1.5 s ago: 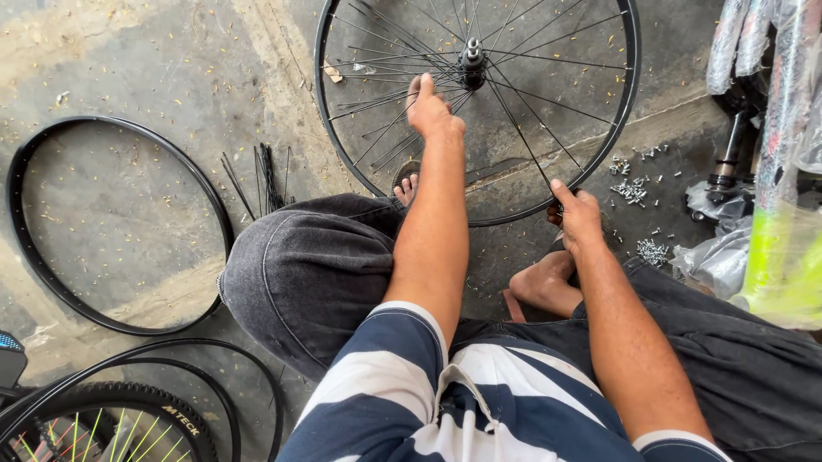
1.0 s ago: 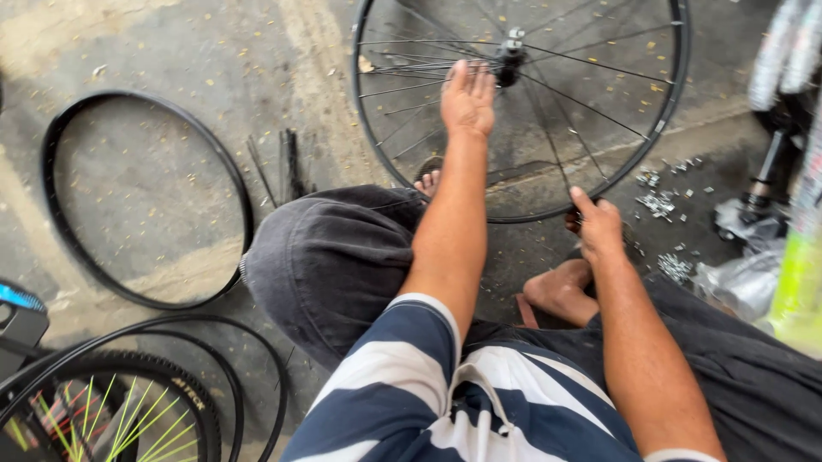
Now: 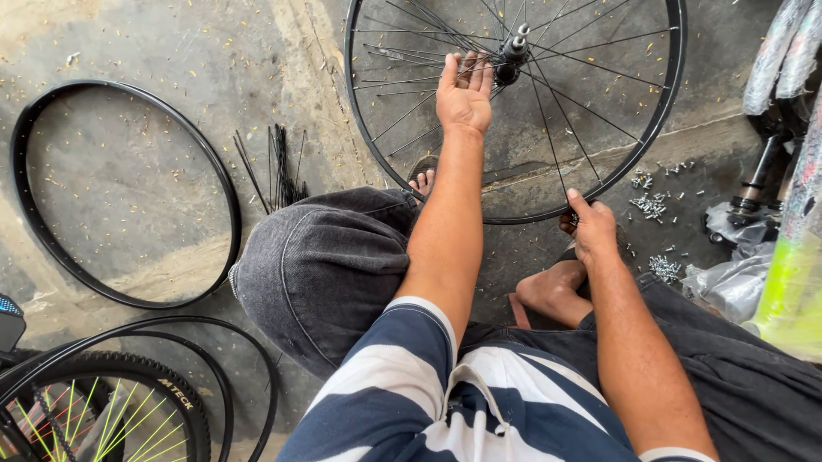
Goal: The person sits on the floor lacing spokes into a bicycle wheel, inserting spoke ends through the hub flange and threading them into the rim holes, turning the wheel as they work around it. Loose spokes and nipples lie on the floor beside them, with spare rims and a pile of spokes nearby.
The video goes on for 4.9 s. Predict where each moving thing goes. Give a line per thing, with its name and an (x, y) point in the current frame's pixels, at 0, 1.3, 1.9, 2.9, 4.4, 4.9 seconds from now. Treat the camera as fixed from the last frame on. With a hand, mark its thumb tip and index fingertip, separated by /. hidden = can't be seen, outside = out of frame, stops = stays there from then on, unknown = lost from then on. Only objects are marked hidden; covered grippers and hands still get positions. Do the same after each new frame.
partly laced black bicycle wheel: (511, 62) (503, 64) (503, 63) (499, 59) (496, 65) (494, 69)
left hand: (445, 50)/(457, 47) (457, 81)/(449, 72) (452, 79)/(440, 78) (481, 127)/(467, 121) (490, 131)/(476, 130) (445, 65)/(449, 55)
right hand: (573, 192)/(571, 202) (571, 192)/(570, 201) (572, 190)/(571, 199) (565, 186)/(570, 191) (550, 196)/(557, 202) (554, 204)/(560, 207)

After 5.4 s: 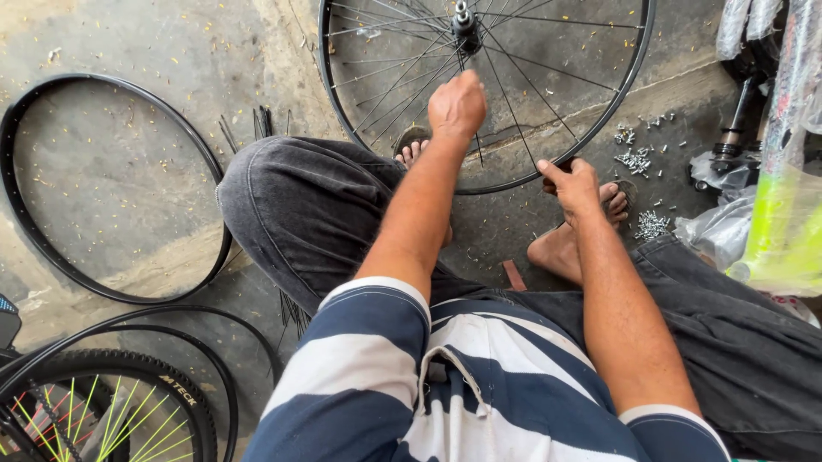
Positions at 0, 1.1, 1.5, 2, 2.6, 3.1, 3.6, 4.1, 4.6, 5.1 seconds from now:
partly laced black bicycle wheel: (471, 36) (472, 31) (473, 43) (474, 66) (476, 77) (476, 81) (474, 79) (472, 75) (471, 70) (476, 31)
left hand: (478, 85)/(471, 88) (526, 108)/(519, 122) (530, 145)/(515, 148) (566, 146)/(552, 151) (576, 147)/(562, 153) (577, 146)/(563, 155) (575, 146)/(560, 156) (574, 146)/(562, 161) (571, 147)/(556, 162) (567, 134)/(548, 140)
right hand: (542, 163)/(547, 167) (538, 158)/(546, 163) (547, 157)/(548, 163) (587, 173)/(587, 168) (605, 170)/(606, 166) (596, 168)/(596, 168) (596, 169)/(598, 168) (580, 170)/(581, 165) (572, 168)/(574, 165) (558, 154)/(564, 150)

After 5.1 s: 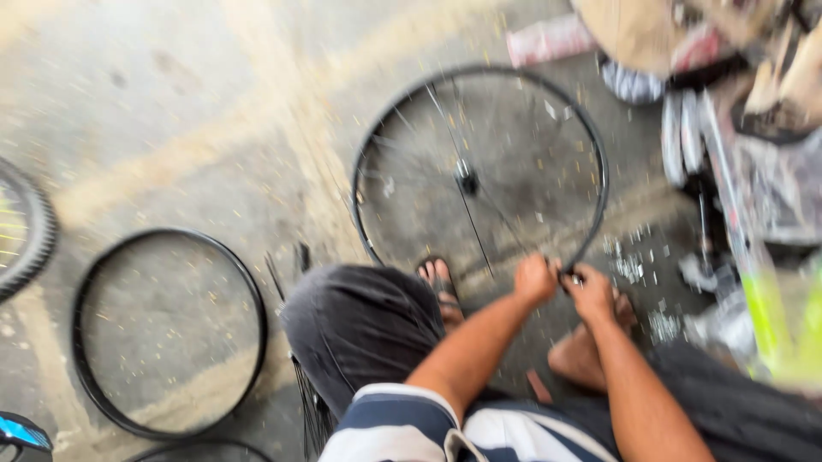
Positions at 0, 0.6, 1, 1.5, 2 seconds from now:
left hand: (562, 255)/(547, 261) (560, 256)/(544, 262) (561, 255)/(542, 256) (547, 269)/(533, 274) (545, 270)/(537, 272)

